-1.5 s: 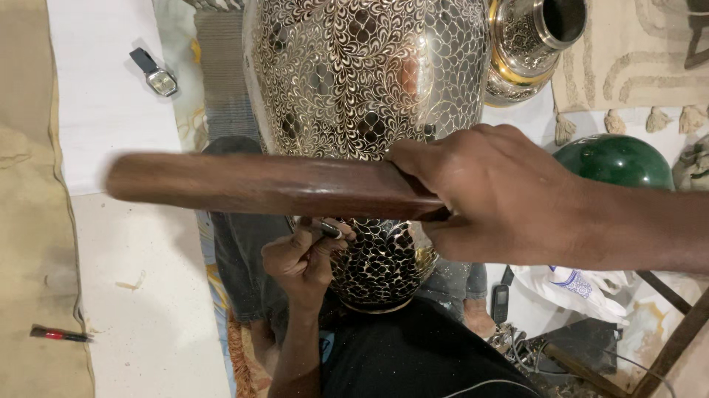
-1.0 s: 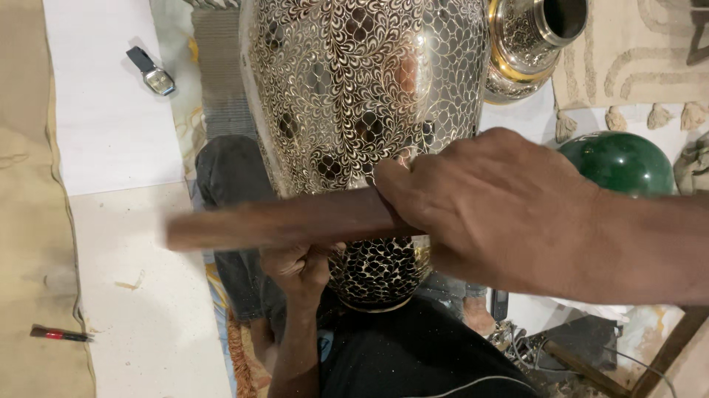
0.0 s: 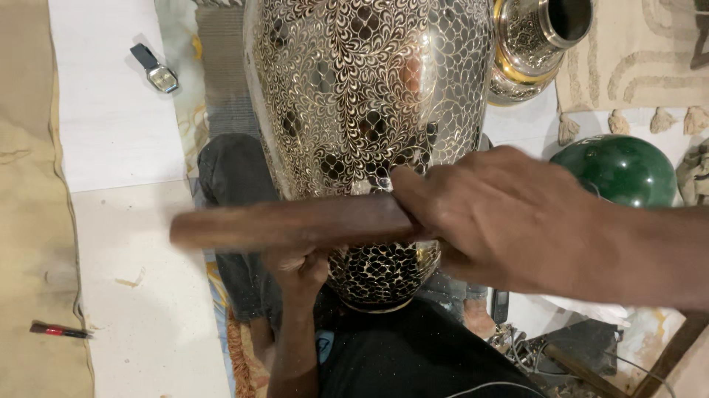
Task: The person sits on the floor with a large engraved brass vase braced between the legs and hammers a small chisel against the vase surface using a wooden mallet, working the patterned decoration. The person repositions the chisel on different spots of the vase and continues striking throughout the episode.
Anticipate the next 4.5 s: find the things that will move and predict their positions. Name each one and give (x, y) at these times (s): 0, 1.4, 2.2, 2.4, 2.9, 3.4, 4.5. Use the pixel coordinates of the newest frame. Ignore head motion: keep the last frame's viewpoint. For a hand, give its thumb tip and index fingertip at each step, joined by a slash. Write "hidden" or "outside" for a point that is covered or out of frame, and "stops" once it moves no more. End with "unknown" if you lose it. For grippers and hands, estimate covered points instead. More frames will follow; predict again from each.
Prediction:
long wooden mallet stick: (319, 221) (324, 219) (283, 211) (302, 233) (325, 199) (334, 216) (269, 201)
left hand: (326, 252)/(329, 232) (330, 229)/(337, 219) (326, 229)/(329, 224) (320, 236)/(326, 223) (334, 228)/(346, 216) (320, 239)/(330, 235) (325, 227)/(325, 216)
right hand: (465, 222)/(430, 199) (467, 223)/(438, 209) (471, 230)/(446, 221) (475, 223)/(445, 216) (481, 227)/(454, 209) (488, 234)/(466, 221) (461, 232)/(440, 209)

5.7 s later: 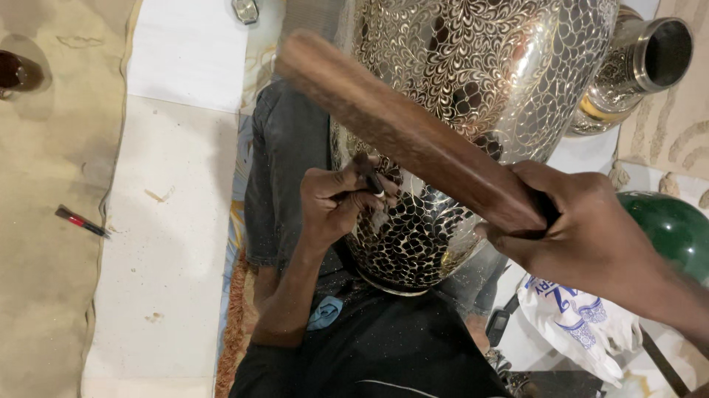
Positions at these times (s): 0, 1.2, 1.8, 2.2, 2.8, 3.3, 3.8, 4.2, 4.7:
long wooden mallet stick: (419, 140) (359, 157) (377, 167) (392, 106) (368, 157) (369, 119) (391, 168) (403, 168) (416, 159)
small metal chisel: (373, 184) (380, 199) (378, 199) (379, 186) (376, 194) (381, 186) (380, 198) (383, 196) (388, 197)
left hand: (378, 188)/(384, 170) (380, 195)/(391, 195) (383, 199)/(392, 200) (366, 180)/(383, 171) (374, 193)/(381, 189) (375, 185)/(385, 182) (367, 187)/(382, 198) (370, 189)/(383, 191) (353, 200)/(371, 209)
right hand: (498, 242)/(491, 200) (487, 204)/(485, 194) (505, 209)/(500, 190) (458, 199)/(471, 175) (482, 193)/(489, 187) (502, 203)/(512, 188) (508, 220)/(509, 201) (515, 230)/(527, 199) (503, 232)/(515, 205)

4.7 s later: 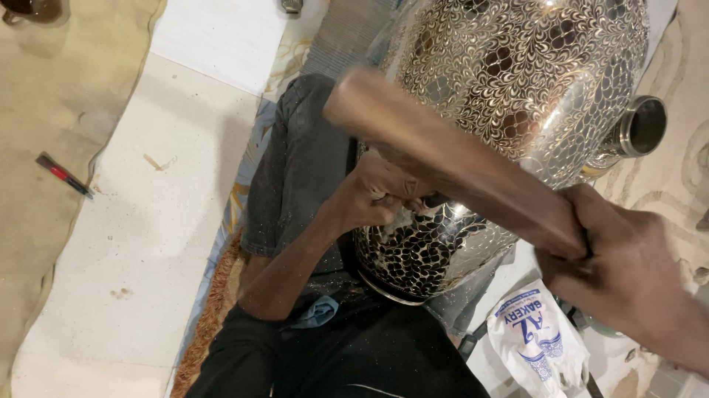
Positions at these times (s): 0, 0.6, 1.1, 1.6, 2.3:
long wooden mallet stick: (463, 171) (485, 199) (539, 201) (475, 191) (555, 139)
small metal chisel: (433, 201) (436, 206) (442, 205) (433, 205) (431, 156)
left hand: (395, 199)/(417, 210) (400, 207)/(440, 198) (401, 205)/(438, 188) (403, 204)/(429, 196) (426, 183)/(436, 164)
right hand: (538, 250)/(554, 227) (540, 266)/(552, 251) (540, 276)/(554, 246) (533, 266)/(547, 244) (507, 257)/(527, 250)

